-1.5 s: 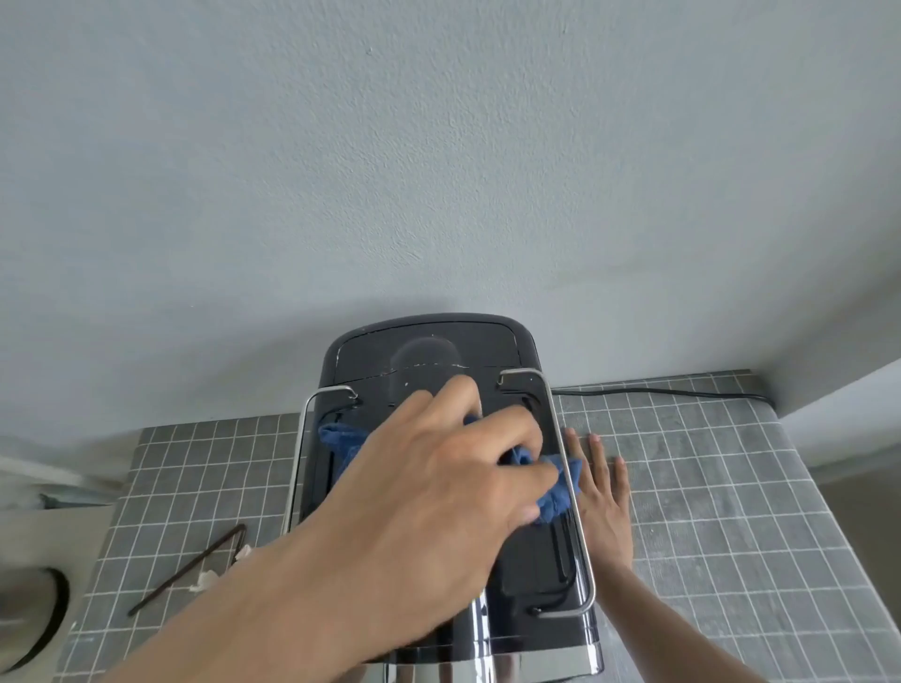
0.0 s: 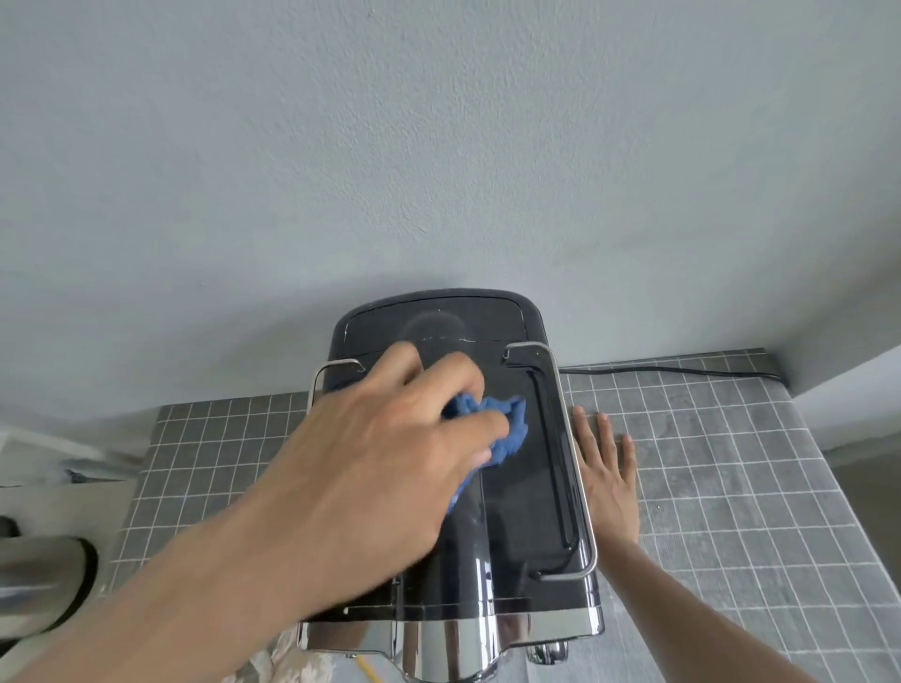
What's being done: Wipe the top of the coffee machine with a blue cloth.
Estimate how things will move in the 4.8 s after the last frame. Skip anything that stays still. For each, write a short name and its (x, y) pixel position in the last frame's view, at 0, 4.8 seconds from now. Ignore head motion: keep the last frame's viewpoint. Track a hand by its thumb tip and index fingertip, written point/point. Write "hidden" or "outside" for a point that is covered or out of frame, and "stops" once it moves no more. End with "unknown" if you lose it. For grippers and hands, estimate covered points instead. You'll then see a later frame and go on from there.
blue cloth: (486, 423) (389, 378)
left hand: (475, 455)/(491, 445) (296, 458)/(361, 400)

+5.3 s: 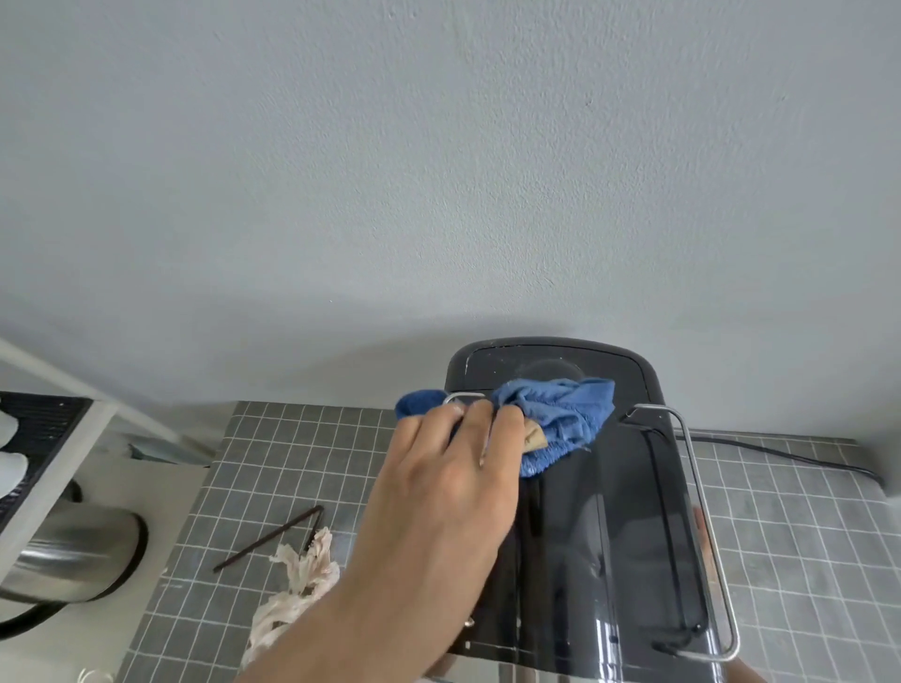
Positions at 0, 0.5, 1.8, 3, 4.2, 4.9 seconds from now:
blue cloth: (538, 415) (545, 461) (592, 521) (602, 524) (526, 572) (585, 546)
left hand: (472, 449)/(491, 436) (473, 537)/(509, 488) (488, 563)/(614, 546) (601, 540)/(623, 528) (565, 609)/(590, 590) (614, 604)/(614, 607)

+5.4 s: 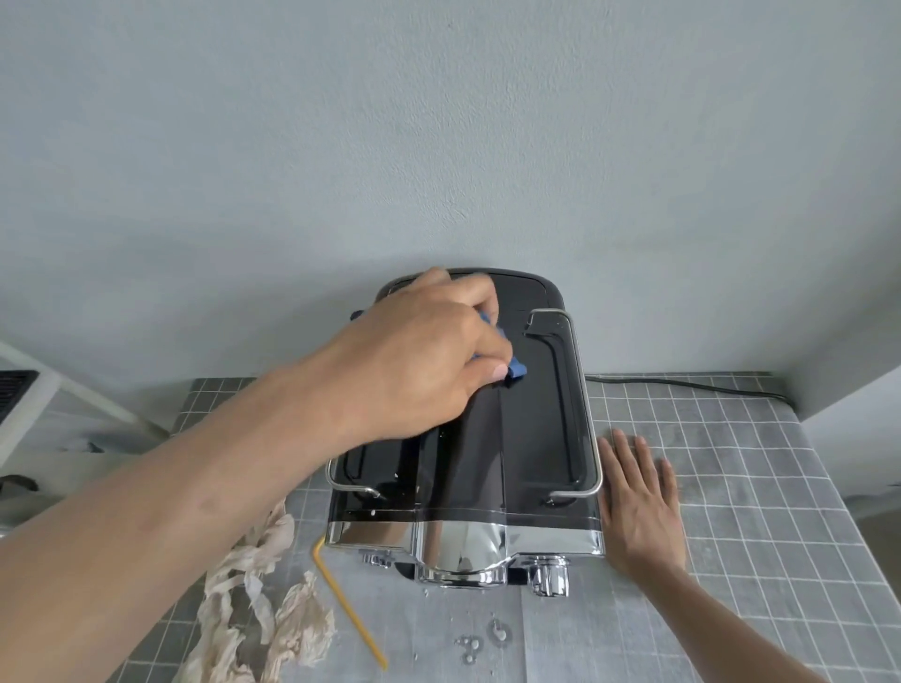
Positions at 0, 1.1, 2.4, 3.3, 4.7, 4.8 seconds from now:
blue cloth: (504, 355) (379, 445) (417, 442) (488, 442) (310, 455) (291, 501)
left hand: (510, 361)/(502, 377) (414, 555)/(425, 504) (420, 456)/(445, 431) (488, 423)/(497, 410) (290, 418)/(329, 365) (272, 467)/(313, 440)
right hand: (603, 475)/(610, 437) (595, 505)/(607, 433) (588, 498)/(615, 432) (610, 509)/(612, 444) (534, 406)/(548, 343) (499, 420)/(522, 352)

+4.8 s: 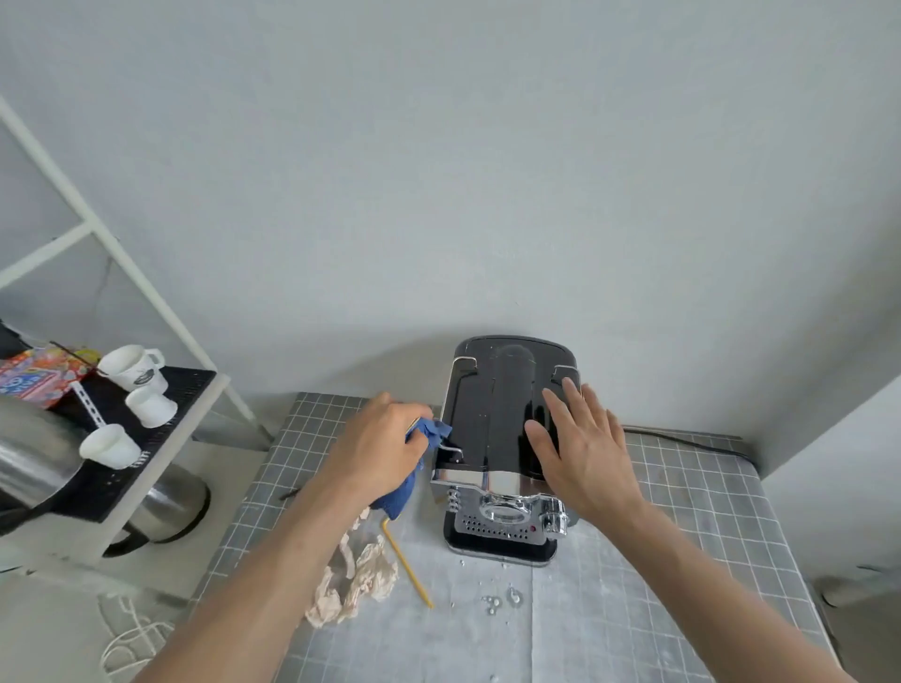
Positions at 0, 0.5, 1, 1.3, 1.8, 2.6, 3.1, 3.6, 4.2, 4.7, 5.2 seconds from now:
blue cloth: (420, 451) (436, 500) (450, 488) (456, 497) (447, 492) (447, 491) (455, 516) (492, 373) (488, 427) (488, 438) (470, 418)
left hand: (413, 430)/(432, 421) (452, 460)/(445, 454) (449, 448)/(442, 452) (441, 448)/(437, 447) (446, 449)/(442, 441) (449, 450)/(449, 434) (460, 471)/(460, 459) (481, 372)/(496, 358) (481, 423)/(494, 420) (488, 440)/(494, 435) (478, 395)/(498, 398)

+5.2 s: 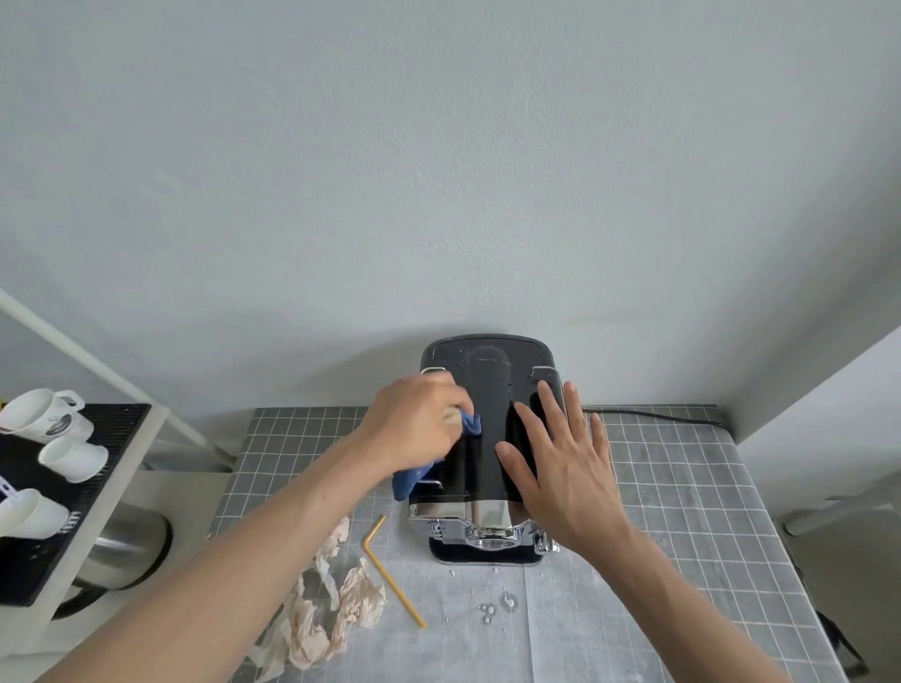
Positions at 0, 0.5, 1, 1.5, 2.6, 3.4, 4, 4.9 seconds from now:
blue cloth: (443, 444) (463, 478) (441, 426) (478, 476) (463, 413) (469, 374) (436, 365) (428, 370)
left hand: (450, 417)/(472, 417) (465, 480)/(475, 477) (460, 392)/(473, 387) (486, 480)/(496, 474) (462, 389)/(490, 375) (517, 352)/(520, 356) (462, 349)/(466, 331) (449, 341)/(460, 331)
right hand: (508, 440)/(521, 403) (507, 440)/(521, 402) (524, 436)/(525, 400) (532, 439)/(552, 389) (533, 438)/(548, 391) stops

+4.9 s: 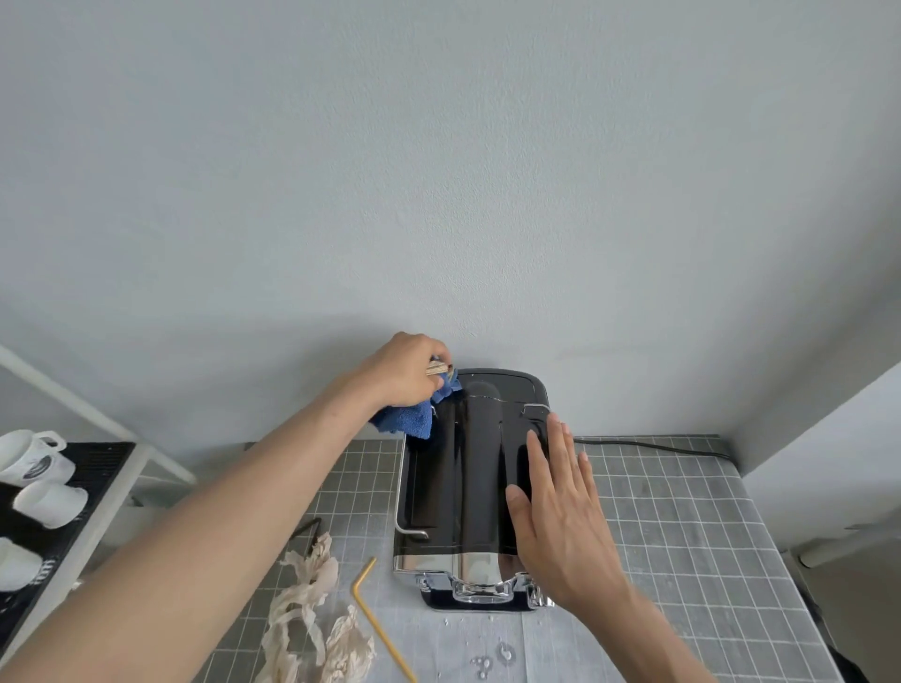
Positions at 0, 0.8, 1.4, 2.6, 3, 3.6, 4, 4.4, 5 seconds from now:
blue cloth: (415, 408) (433, 403) (465, 404) (454, 437) (456, 440) (462, 482) (491, 412) (505, 499) (440, 557)
left hand: (437, 377)/(449, 367) (453, 378)/(457, 367) (496, 391)/(509, 377) (444, 447)/(448, 451) (457, 455)/(462, 442) (460, 500)/(471, 487) (486, 402)/(496, 382) (504, 501)/(512, 504) (427, 575)/(432, 566)
right hand: (521, 484)/(536, 432) (522, 483)/(535, 432) (520, 482)/(535, 430) (520, 482)/(534, 432) (519, 483)/(535, 431) (536, 484)/(544, 429) (565, 471)/(550, 424) stops

